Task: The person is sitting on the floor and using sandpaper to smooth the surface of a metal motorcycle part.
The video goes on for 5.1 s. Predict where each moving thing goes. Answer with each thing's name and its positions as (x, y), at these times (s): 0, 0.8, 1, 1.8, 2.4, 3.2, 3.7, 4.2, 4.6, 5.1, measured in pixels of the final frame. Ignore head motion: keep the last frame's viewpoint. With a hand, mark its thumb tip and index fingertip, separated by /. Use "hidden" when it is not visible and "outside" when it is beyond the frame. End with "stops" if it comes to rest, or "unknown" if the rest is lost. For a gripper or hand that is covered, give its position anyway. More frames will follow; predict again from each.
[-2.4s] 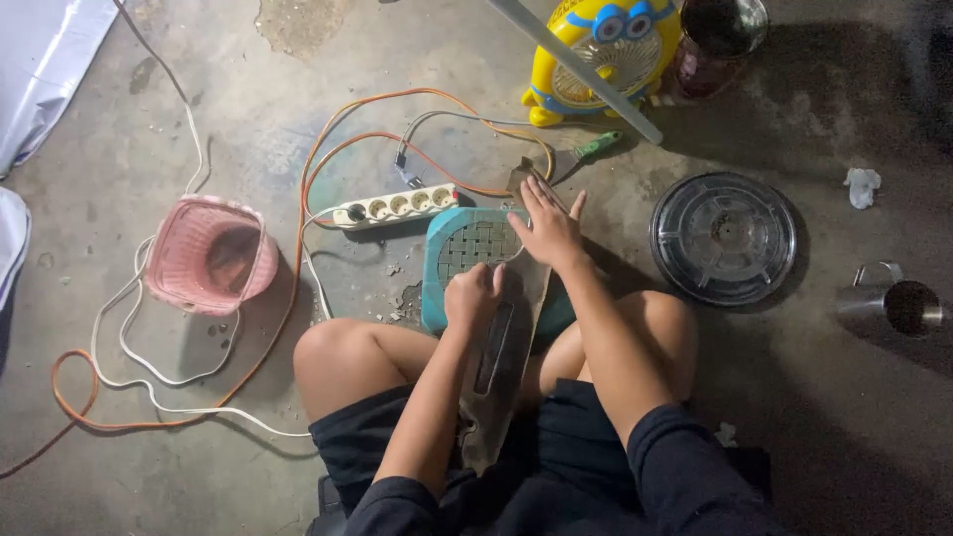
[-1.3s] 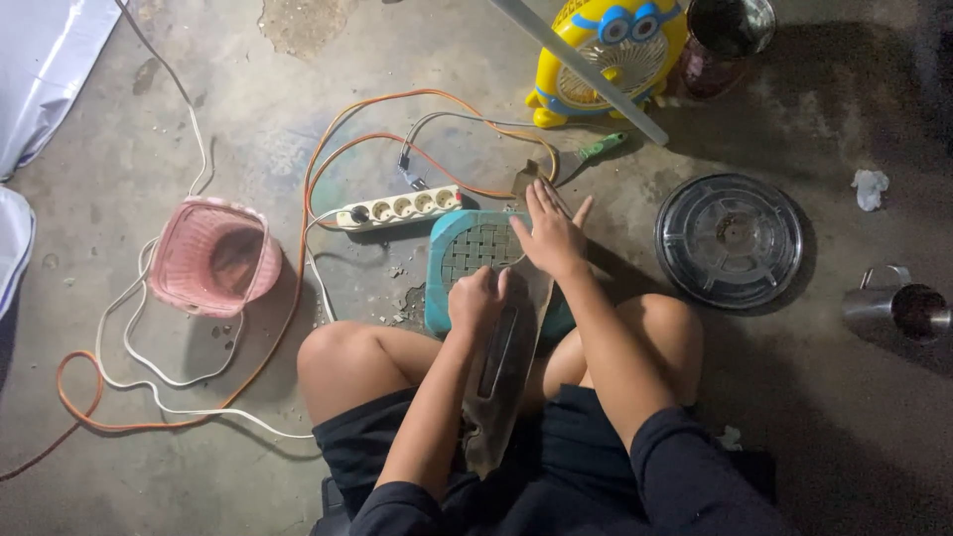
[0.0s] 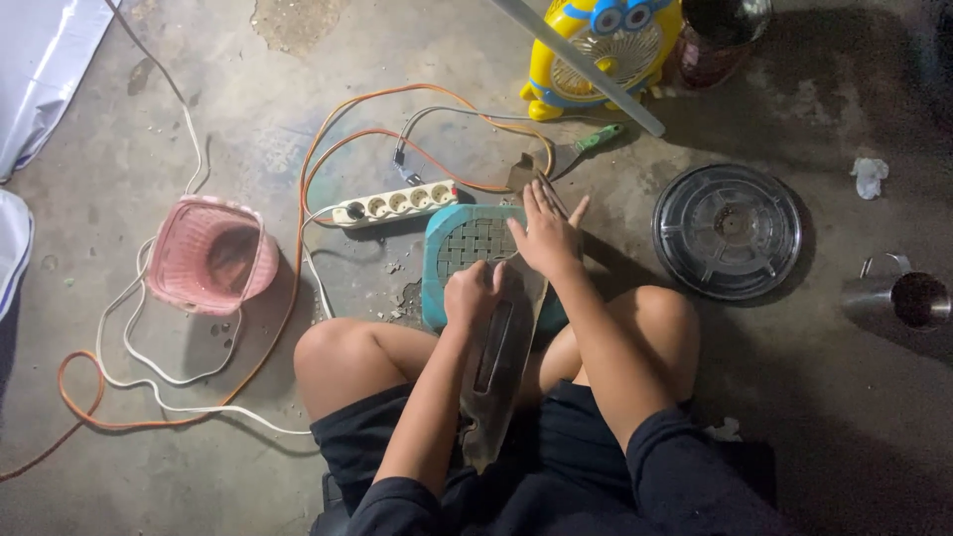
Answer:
small piece of sandpaper: (545, 199) (547, 205) (546, 203) (545, 197) (551, 208) (554, 218) (562, 239) (557, 221) (553, 208) (547, 190)
right hand: (510, 219)/(529, 188) (510, 223)/(529, 194) (513, 218)/(531, 191) (512, 216)/(528, 184) (515, 228)/(531, 198) (515, 236)/(538, 207) (518, 261)/(539, 239) unknown

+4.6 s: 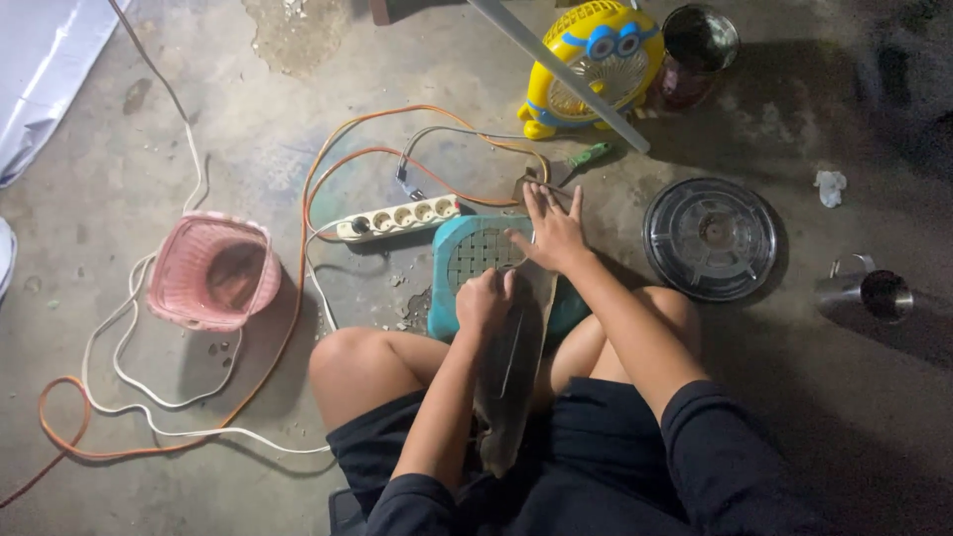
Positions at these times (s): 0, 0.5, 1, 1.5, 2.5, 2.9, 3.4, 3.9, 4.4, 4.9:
small piece of sandpaper: (549, 216) (544, 198) (545, 203) (548, 206) (553, 228) (553, 233) (550, 247) (542, 262) (543, 238) (541, 230)

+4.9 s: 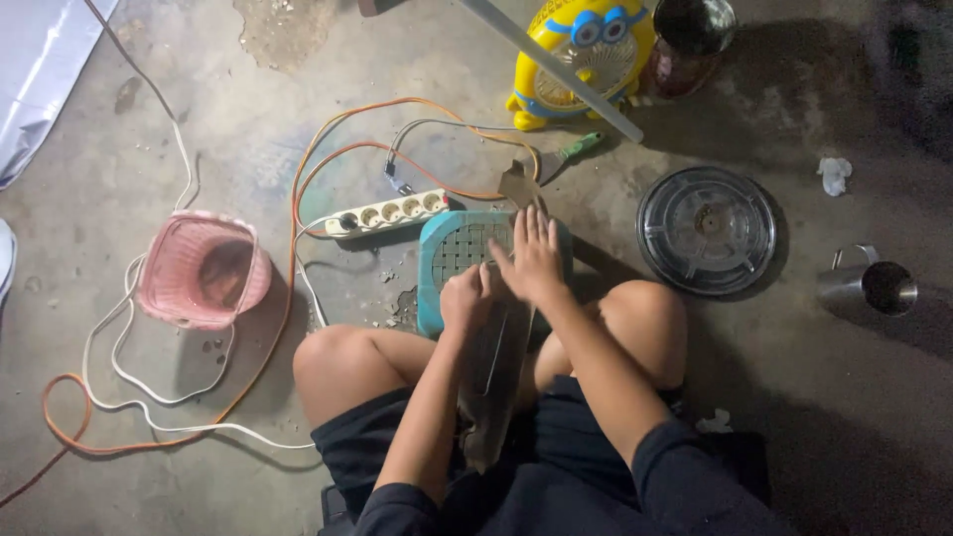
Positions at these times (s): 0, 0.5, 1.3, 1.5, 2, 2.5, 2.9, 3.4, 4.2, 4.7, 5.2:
small piece of sandpaper: (535, 228) (534, 248) (533, 256) (537, 224) (543, 228) (548, 226) (545, 221) (546, 231) (540, 233) (540, 215) (533, 198)
right hand: (489, 228)/(521, 205) (486, 271)/(519, 239) (481, 270)/(522, 248) (490, 239)/(527, 215) (493, 251)/(528, 220) (502, 249)/(528, 212) (498, 244)/(525, 212) (504, 253)/(527, 218) (498, 249)/(522, 220) (499, 230)/(521, 203) (494, 221)/(517, 190)

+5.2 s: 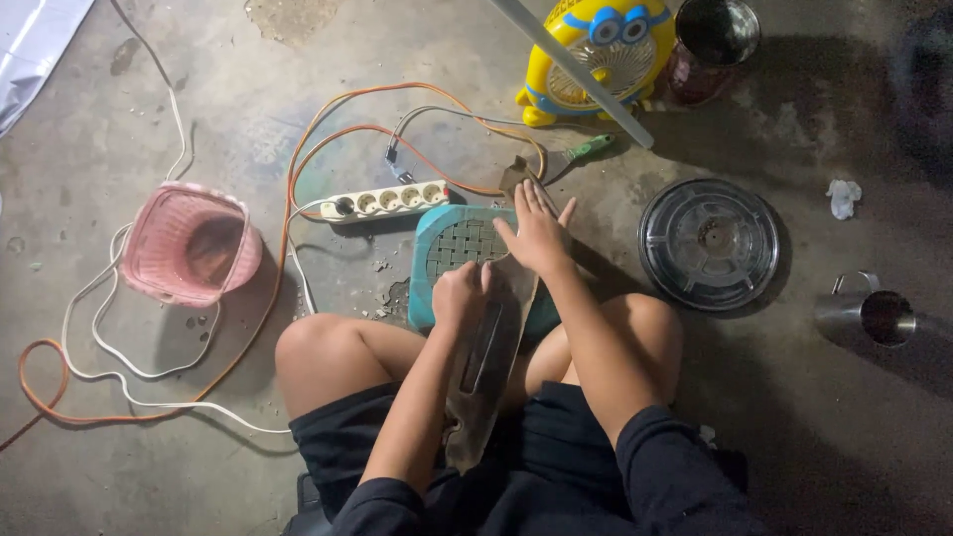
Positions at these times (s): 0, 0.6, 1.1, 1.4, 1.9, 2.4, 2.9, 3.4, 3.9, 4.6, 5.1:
small piece of sandpaper: (538, 201) (543, 233) (542, 226) (543, 228) (542, 227) (544, 203) (533, 197) (542, 217) (542, 233) (540, 209) (543, 232)
right hand: (496, 222)/(522, 191) (499, 248)/(526, 216) (498, 241)/(527, 211) (498, 242)/(526, 214) (500, 244)/(527, 208) (497, 222)/(518, 189) (495, 220)/(516, 184) (497, 243)/(524, 205) (499, 247)/(525, 217) (496, 228)/(522, 198) (497, 243)/(526, 213)

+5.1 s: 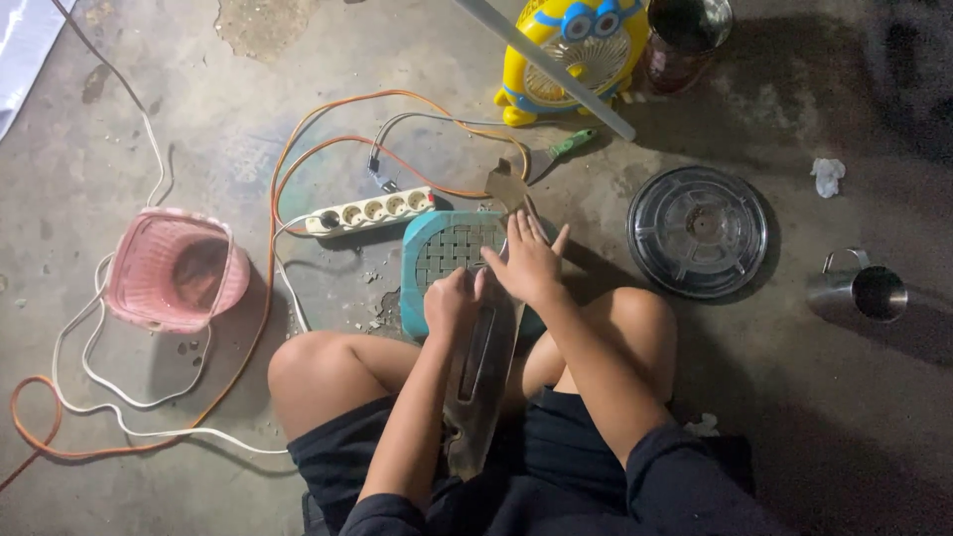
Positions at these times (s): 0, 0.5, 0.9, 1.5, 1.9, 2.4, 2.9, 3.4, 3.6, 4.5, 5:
small piece of sandpaper: (530, 229) (530, 221) (530, 220) (521, 203) (520, 201) (526, 227) (529, 226) (526, 208) (528, 218) (529, 233) (532, 227)
right hand: (485, 244)/(512, 212) (487, 239)/(512, 205) (488, 241)/(512, 204) (484, 233)/(505, 195) (482, 224)/(502, 190) (483, 243)/(507, 215) (487, 242)/(511, 212) (487, 232)/(509, 200) (487, 239)/(510, 208) (488, 252)/(510, 217) (488, 246)/(513, 212)

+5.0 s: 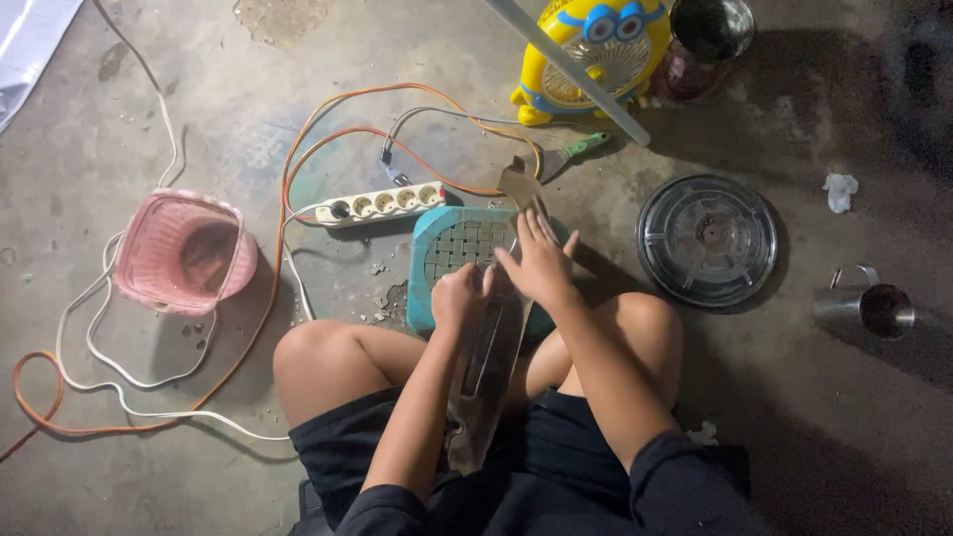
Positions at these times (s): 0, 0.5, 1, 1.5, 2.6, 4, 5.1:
small piece of sandpaper: (539, 229) (535, 221) (532, 207) (532, 211) (533, 211) (530, 216) (532, 207)
right hand: (494, 247)/(521, 213) (492, 232)/(520, 205) (491, 227)/(517, 198) (492, 231)/(518, 200) (495, 230)/(519, 200) (491, 239)/(515, 208) (493, 230)/(518, 199)

